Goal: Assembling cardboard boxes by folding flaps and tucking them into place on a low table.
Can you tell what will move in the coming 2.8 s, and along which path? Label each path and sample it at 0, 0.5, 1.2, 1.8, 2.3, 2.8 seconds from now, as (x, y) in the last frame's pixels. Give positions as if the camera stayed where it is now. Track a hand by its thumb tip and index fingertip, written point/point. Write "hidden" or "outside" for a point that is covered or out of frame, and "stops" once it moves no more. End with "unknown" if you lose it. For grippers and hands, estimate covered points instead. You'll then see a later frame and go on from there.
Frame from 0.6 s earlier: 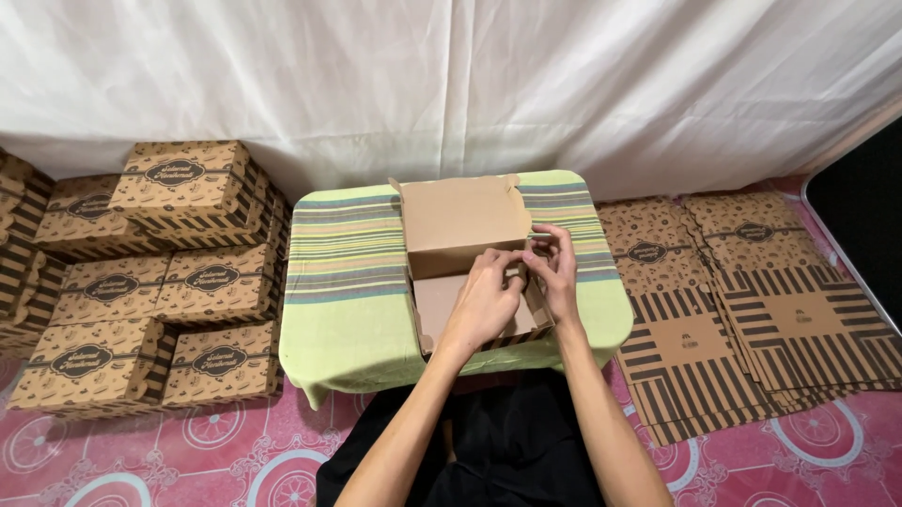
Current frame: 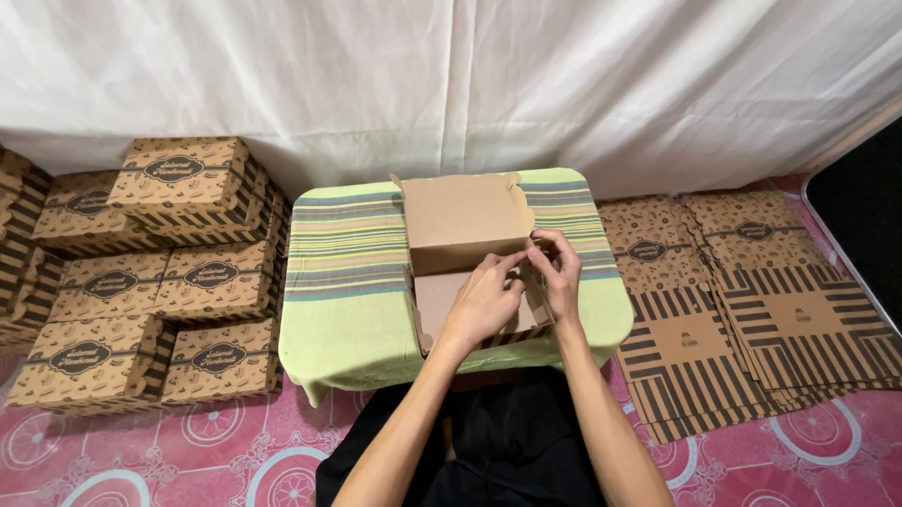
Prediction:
left hand: (515, 287)/(521, 258) (389, 249)/(390, 229) (405, 268)/(405, 251) (396, 275)/(400, 254) (409, 280)/(407, 263) (405, 285)/(404, 268)
right hand: (529, 249)/(529, 236) (523, 251)/(522, 241) (509, 258)/(517, 240) (432, 301)/(403, 254) (430, 304)/(405, 277) (432, 310)/(403, 272)

